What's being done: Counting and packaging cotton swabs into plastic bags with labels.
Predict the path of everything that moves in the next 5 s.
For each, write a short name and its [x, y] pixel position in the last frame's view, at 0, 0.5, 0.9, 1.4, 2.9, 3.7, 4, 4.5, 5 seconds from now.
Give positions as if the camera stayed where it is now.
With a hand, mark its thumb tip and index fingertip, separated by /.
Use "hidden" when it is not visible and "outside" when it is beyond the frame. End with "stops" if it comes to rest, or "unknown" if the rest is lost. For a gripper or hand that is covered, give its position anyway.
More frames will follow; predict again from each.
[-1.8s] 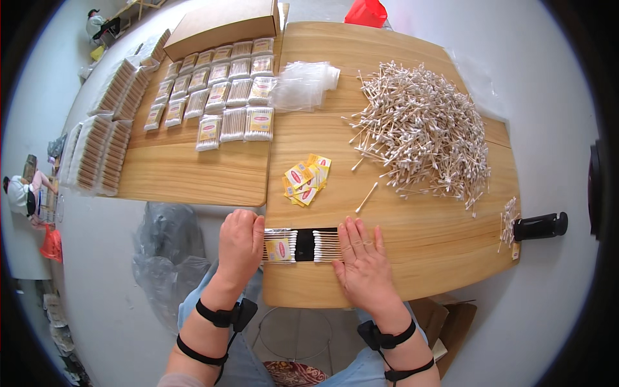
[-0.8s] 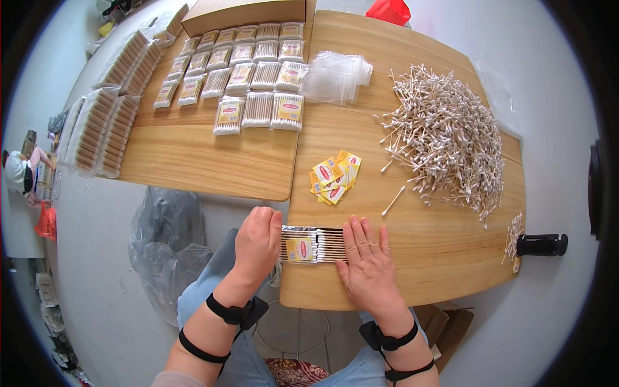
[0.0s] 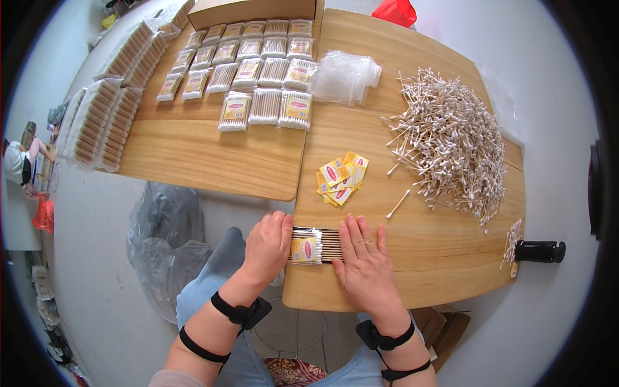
bunch of cotton swabs: [333, 246] [327, 246] [326, 245] [314, 246] hidden hidden hidden hidden hidden
left hand: [291, 218]/[284, 224] [287, 213]/[283, 221] [275, 208]/[278, 229] [278, 209]/[278, 231] [266, 202]/[264, 219] [378, 226]/[384, 213] [380, 227]/[384, 211] [384, 251]/[384, 234] [378, 246]/[382, 242]
right hand: [335, 262]/[343, 225] [324, 264]/[338, 224] [326, 272]/[351, 225] [307, 273]/[335, 223] [348, 238]/[371, 206] [396, 235]/[409, 211] [401, 248]/[402, 228] [408, 240]/[411, 231] [413, 236]/[417, 235]

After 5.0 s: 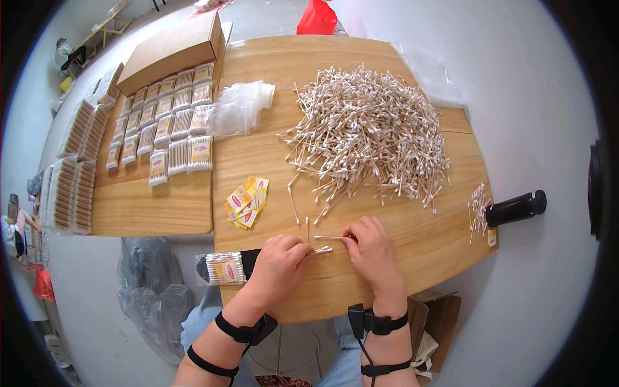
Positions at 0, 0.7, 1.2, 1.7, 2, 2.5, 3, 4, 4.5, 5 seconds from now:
left hand: [308, 256]/[310, 252] [305, 259]/[303, 251] [301, 259]/[299, 254] [302, 259]/[297, 255] [302, 258]/[298, 253] [302, 254]/[299, 250] [301, 253]/[298, 249] [299, 245]/[301, 240] [291, 244]/[294, 237] [291, 244]/[296, 233]
right hand: [346, 238]/[349, 237] [338, 237]/[342, 235] [307, 241]/[317, 237] [320, 234]/[325, 229] [324, 243]/[328, 239] [338, 234]/[340, 229] [311, 233]/[315, 230] [334, 243]/[329, 240] [330, 233]/[324, 223] [348, 226]/[351, 221]

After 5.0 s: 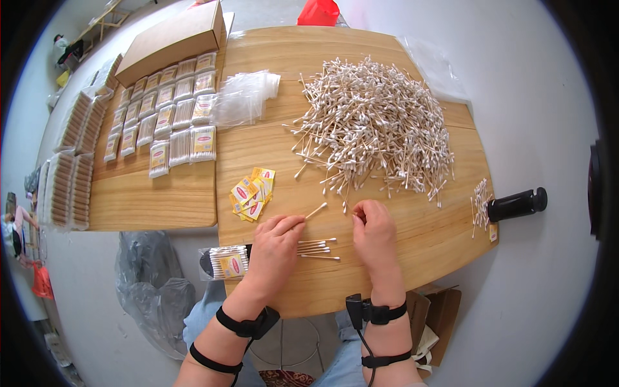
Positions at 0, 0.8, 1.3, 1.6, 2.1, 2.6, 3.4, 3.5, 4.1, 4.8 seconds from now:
bunch of cotton swabs: [313, 249] [319, 253] [318, 257] [317, 258] [321, 258] [317, 257] [325, 254] stops
left hand: [297, 236]/[302, 225] [301, 237]/[311, 231] [298, 244]/[305, 246] [296, 241]/[307, 224] [313, 241]/[311, 231] [307, 239]/[306, 236] [315, 245]/[314, 240] [314, 246]/[313, 242] [305, 235]/[304, 225] [310, 238]/[308, 234]
right hand: [354, 218]/[357, 213] [342, 231]/[342, 221] [356, 214]/[358, 209] [344, 233]/[341, 227] [342, 225]/[344, 219] [344, 223]/[346, 220] [373, 211]/[378, 193] [375, 209]/[383, 190] [354, 228]/[354, 224] [339, 234]/[336, 229]

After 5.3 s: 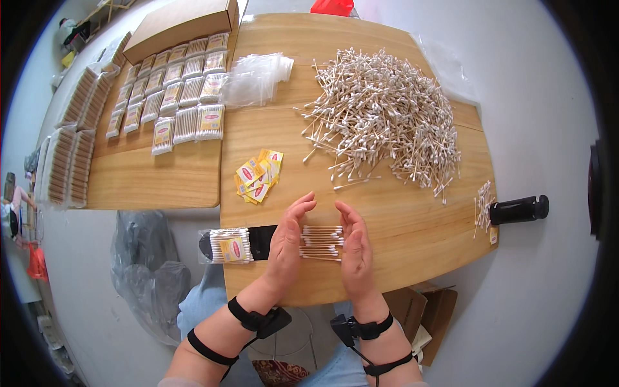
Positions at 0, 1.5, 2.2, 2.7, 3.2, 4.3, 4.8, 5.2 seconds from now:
bunch of cotton swabs: [321, 243] [325, 246] [326, 246] [326, 246] [327, 247] [304, 243] [283, 244] [266, 244]
left hand: [289, 219]/[313, 203] [308, 229]/[329, 212] stops
right hand: [357, 230]/[343, 206] [351, 246]/[345, 258] [351, 242]/[347, 253] [354, 238]/[347, 248] [353, 234]/[346, 242] [313, 257]/[320, 222] unknown

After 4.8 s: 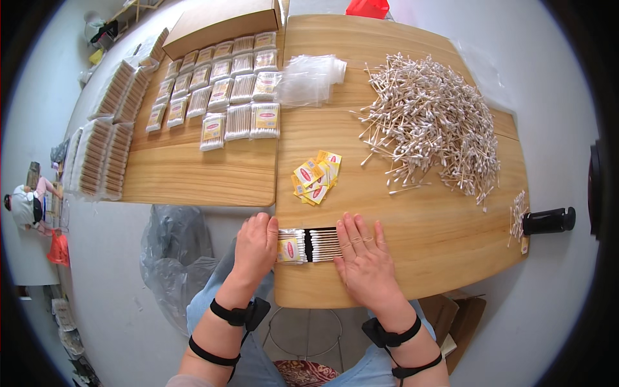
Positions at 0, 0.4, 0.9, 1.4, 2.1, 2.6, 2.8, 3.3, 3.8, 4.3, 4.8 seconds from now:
bunch of cotton swabs: [333, 245] [317, 245] [318, 244] [312, 245] [303, 246] hidden hidden hidden hidden hidden hidden
bunch of cotton swabs: hidden hidden hidden hidden hidden hidden hidden hidden [410, 190] [386, 207] [382, 230]
left hand: [275, 220]/[269, 226] [276, 221]/[273, 225] [269, 216]/[269, 222] [268, 215]/[269, 224] [268, 215]/[270, 220] [270, 215]/[271, 222] [273, 215]/[273, 220] [258, 203]/[254, 210] [361, 222]/[360, 215] [370, 226]/[373, 210] [369, 230]/[373, 224]

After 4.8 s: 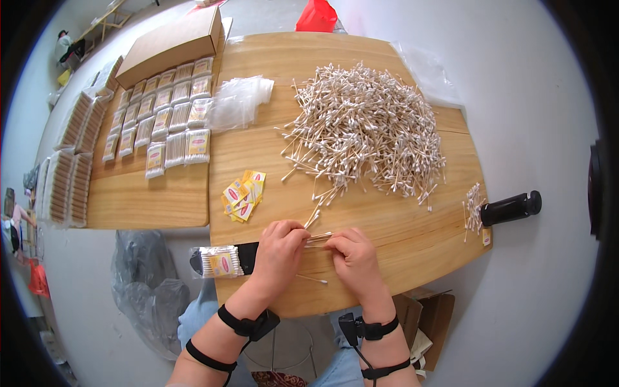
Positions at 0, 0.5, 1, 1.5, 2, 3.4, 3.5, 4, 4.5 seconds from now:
bunch of cotton swabs: [317, 240] [316, 247] [320, 248] [312, 248] [310, 253] [316, 255] stops
left hand: [303, 242]/[306, 236] [300, 244]/[301, 239] [298, 243]/[299, 240] [291, 244]/[295, 234] [288, 237]/[292, 232] [289, 239]/[288, 234] [289, 243]/[288, 236] [283, 245]/[282, 241] [278, 244]/[278, 240]
right hand: [332, 248]/[330, 243] [332, 245]/[334, 243] [339, 237]/[340, 235] [321, 249]/[321, 244] [318, 251]/[320, 248] [332, 240]/[334, 238] [333, 242]/[336, 241] [330, 247]/[333, 247] [337, 248]/[340, 246]

